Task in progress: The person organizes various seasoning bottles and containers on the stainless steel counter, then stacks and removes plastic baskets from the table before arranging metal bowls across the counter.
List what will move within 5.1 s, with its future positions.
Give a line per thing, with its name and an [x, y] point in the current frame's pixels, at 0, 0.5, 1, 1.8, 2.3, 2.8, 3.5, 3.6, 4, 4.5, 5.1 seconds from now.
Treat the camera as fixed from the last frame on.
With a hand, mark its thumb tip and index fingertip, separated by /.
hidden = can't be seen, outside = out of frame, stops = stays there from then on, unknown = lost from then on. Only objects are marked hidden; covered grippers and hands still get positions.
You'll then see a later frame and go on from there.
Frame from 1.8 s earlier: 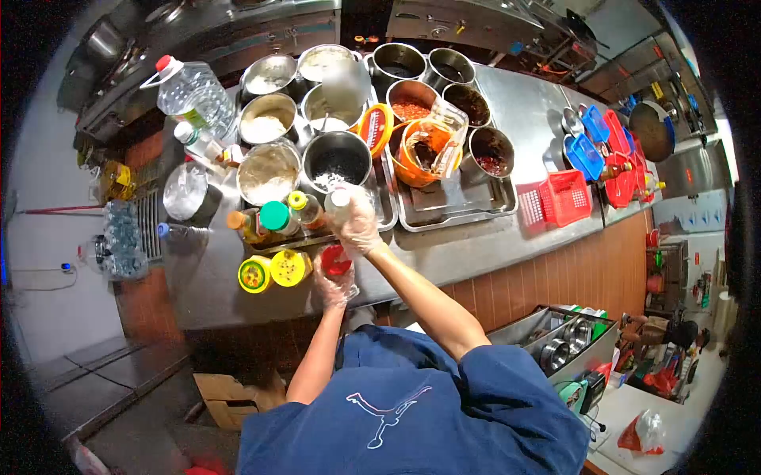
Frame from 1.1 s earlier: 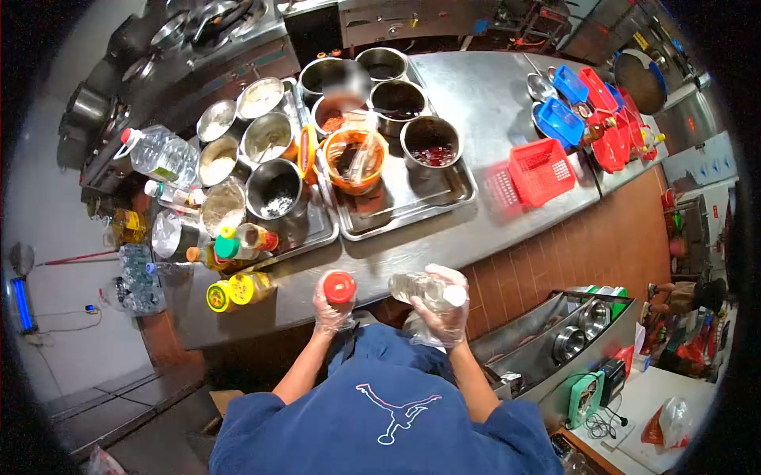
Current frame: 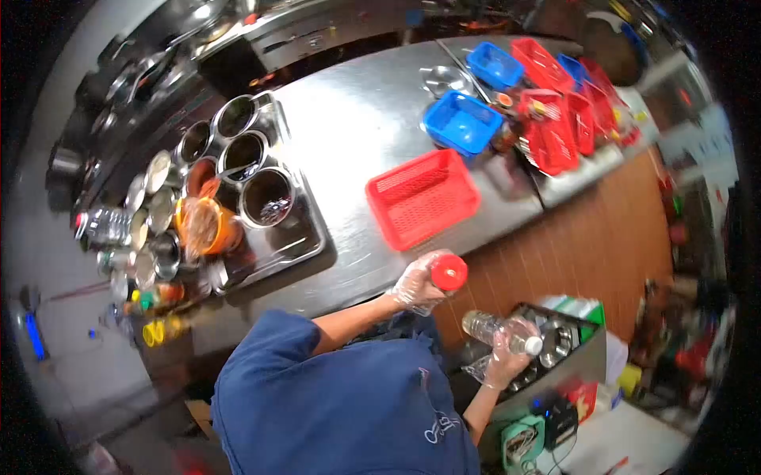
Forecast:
red-lidded jar: [444, 274] [497, 218] [503, 166] [475, 158] [483, 156] stops
clear bottle with white cap: [501, 332] [545, 282] [589, 230] [612, 187] [612, 110] [568, 92] [565, 97] stops
large red plastic basket: [548, 131] [548, 131] [548, 131] [548, 131] [548, 131] [547, 132] [533, 102] stops
left hand: [455, 287]/[453, 262] [504, 235]/[499, 208] [511, 174]/[497, 160] [484, 160]/[472, 156] [498, 174]/[480, 165] [546, 157]/[538, 162] [527, 116]/[523, 121] [527, 116]/[521, 120] [553, 148]/[538, 140] [544, 244]/[538, 243] [443, 366]/[441, 363]
right hand: [499, 333]/[524, 323] [538, 283]/[565, 274] [583, 232]/[598, 219] [607, 187]/[620, 174] [605, 111]/[615, 99] [559, 92]/[565, 79] [558, 100]/[562, 85] [562, 101]/[569, 85] [588, 124]/[593, 108] [551, 241]/[545, 234] [460, 375]/[440, 374]

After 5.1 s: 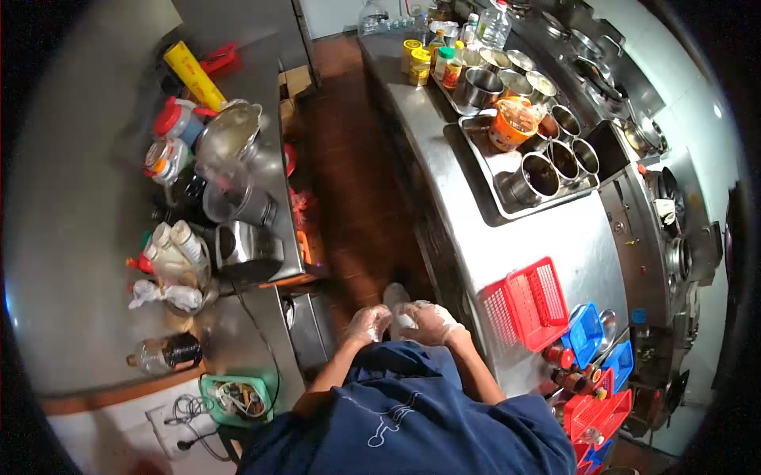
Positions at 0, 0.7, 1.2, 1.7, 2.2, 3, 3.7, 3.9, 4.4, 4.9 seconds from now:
jar with yellow lid: [419, 67] [419, 67] [419, 67] [419, 67] [417, 84] [481, 184] [540, 357] [551, 380] [549, 386] [554, 387]
dark sauce bottle with yellow cap and red label: [453, 69] [453, 69] [453, 69] [458, 71] [460, 75] [458, 248] [481, 398] [495, 417] [518, 437] [552, 463]
left hand: [386, 319]/[388, 318] [386, 146]/[386, 144] [414, 88]/[407, 77] [414, 98]/[410, 94] [406, 101]/[409, 99] [458, 201]/[478, 188] [506, 355]/[526, 351] [520, 378]/[537, 373] [524, 384]/[542, 376] [536, 394]/[547, 377]
right hand: [403, 331]/[401, 312] [419, 140]/[421, 131] [444, 120]/[455, 121] [448, 55]/[461, 53] [455, 55]/[460, 54] [471, 239]/[475, 241] [498, 404]/[500, 410] [512, 423]/[514, 428] [533, 443]/[534, 448] [563, 465]/[565, 468]

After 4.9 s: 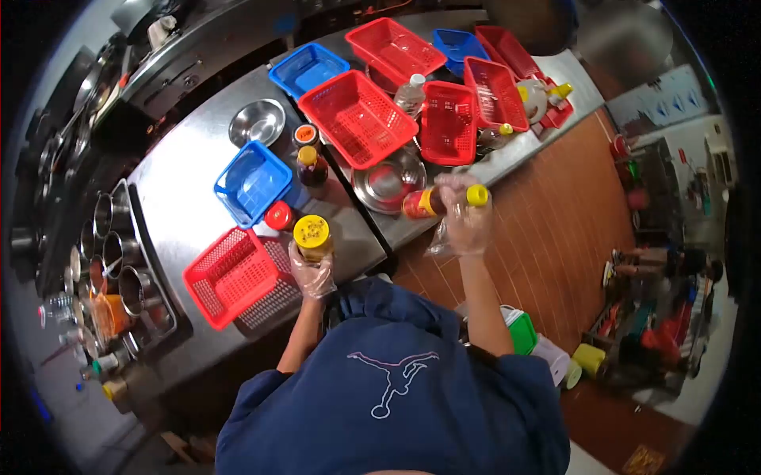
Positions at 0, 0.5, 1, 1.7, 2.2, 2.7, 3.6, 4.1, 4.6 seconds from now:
dark sauce bottle with yellow cap and red label: [441, 201] [414, 160] [395, 170] stops
left hand: [331, 250]/[308, 237] [337, 251]/[316, 242] [346, 248]/[324, 241] [334, 304]/[316, 290] [261, 400]/[255, 391] [257, 428]/[256, 427] [150, 422]/[147, 421] [121, 390]/[111, 390] [113, 390]/[112, 383]
right hand: [443, 191]/[449, 186] [411, 150]/[419, 144] [394, 160]/[399, 154] [421, 215]/[431, 199] [237, 412]/[232, 409] [216, 460]/[211, 458] [125, 405]/[119, 398] [104, 375]/[94, 360] [97, 365]/[97, 353]

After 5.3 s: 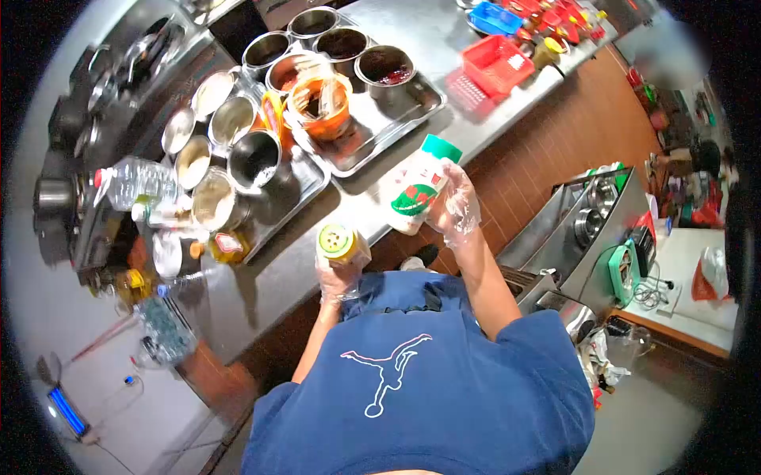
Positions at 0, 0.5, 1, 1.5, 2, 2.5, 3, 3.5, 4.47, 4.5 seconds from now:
jar with yellow and green lid: [340, 245] [477, 196] [550, 145] [570, 100] [587, 82] [586, 62] [572, 49] [571, 47] stops
white bottle with green cap: [421, 183] [569, 182] [618, 157] [617, 117] [624, 98] [632, 80] [617, 53] [603, 36] [597, 37] [597, 37]
left hand: [362, 251]/[341, 234] [492, 214]/[482, 192] [557, 165]/[554, 148] [576, 113]/[571, 101] [594, 95]/[589, 83] [595, 71]/[585, 58] [581, 55]/[569, 42] [580, 52]/[572, 46] [598, 86]/[592, 89] [598, 88]/[592, 91]
right hand: [448, 163]/[421, 156] [594, 173]/[574, 163] [635, 154]/[633, 149] [619, 110]/[628, 113] [624, 94]/[631, 95] [631, 77]/[636, 74] [614, 52]/[619, 49] [599, 36]/[604, 32] [597, 67]/[593, 65] [597, 69]/[592, 66]

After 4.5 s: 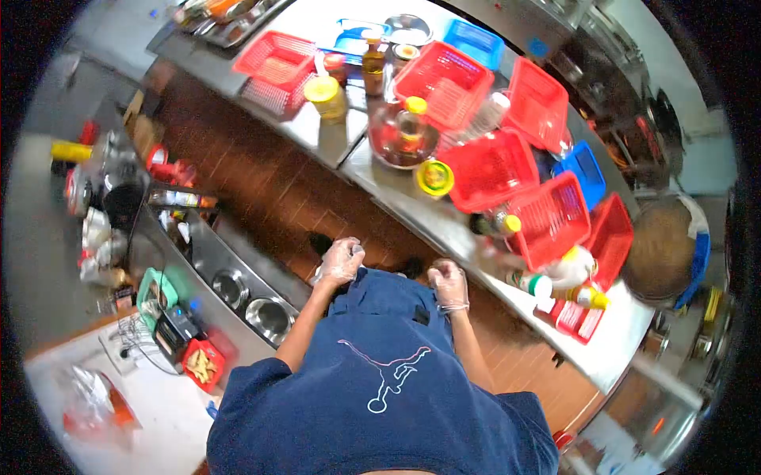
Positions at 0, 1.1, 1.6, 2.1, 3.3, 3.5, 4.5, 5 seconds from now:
yellow oil bottle with gold cap: [178, 15] [178, 15] [178, 15] [178, 15] [169, 12] [157, 11] [142, 92] [168, 109]
left hand: [360, 252]/[355, 244] [199, 190]/[203, 193] [166, 142]/[171, 145] [139, 101]/[142, 102] [149, 54]/[152, 55] [161, 51]/[165, 49] [146, 89]/[159, 91] [172, 99]/[183, 103]
right hand: [430, 271]/[436, 264] [192, 160]/[198, 155] [157, 105]/[159, 105] [153, 75]/[158, 74] [169, 7]/[169, 5] [152, 8]/[155, 3] [124, 78]/[125, 77] [151, 93]/[155, 96]

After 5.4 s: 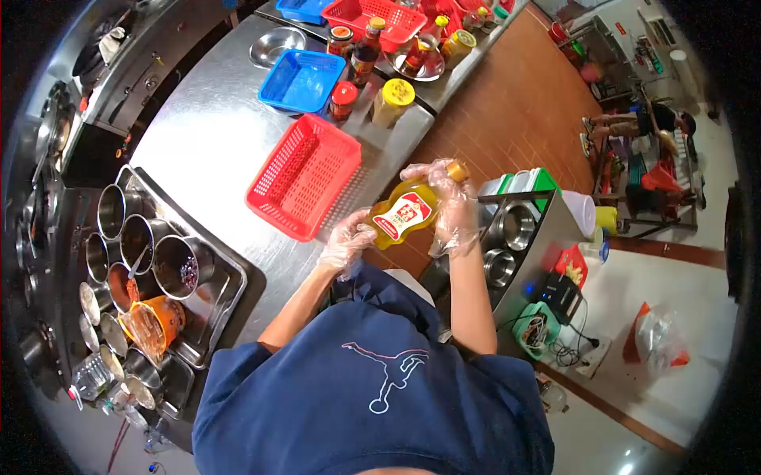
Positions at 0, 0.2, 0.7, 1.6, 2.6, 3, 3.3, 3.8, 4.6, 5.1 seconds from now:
white bottle with green cap: hidden hidden [496, 18] [496, 18] [496, 18] [490, 23] [489, 23] [491, 35] [516, 125] [483, 218]
yellow oil bottle with gold cap: [411, 208] [403, 184] [371, 110] [364, 124] stops
orange sauce bottle with tall yellow cap: hidden hidden outside outside outside outside outside [507, 3] [513, 73] [480, 168]
left hand: [377, 233]/[377, 212] [374, 213]/[372, 204] [368, 191]/[366, 191] [463, 139]/[462, 142] [514, 38]/[500, 30] [503, 29]/[487, 25] [497, 24]/[488, 25] [498, 34]/[489, 33] [519, 110]/[511, 118] [481, 196]/[477, 205]
right hand: [436, 169]/[433, 169] [413, 154]/[417, 148] [358, 104]/[362, 94] [496, 96]/[498, 73] [540, 43]/[539, 39] [513, 3]/outside [496, 1]/outside [502, 7]/outside [509, 84]/[498, 69] [477, 176]/[460, 171]

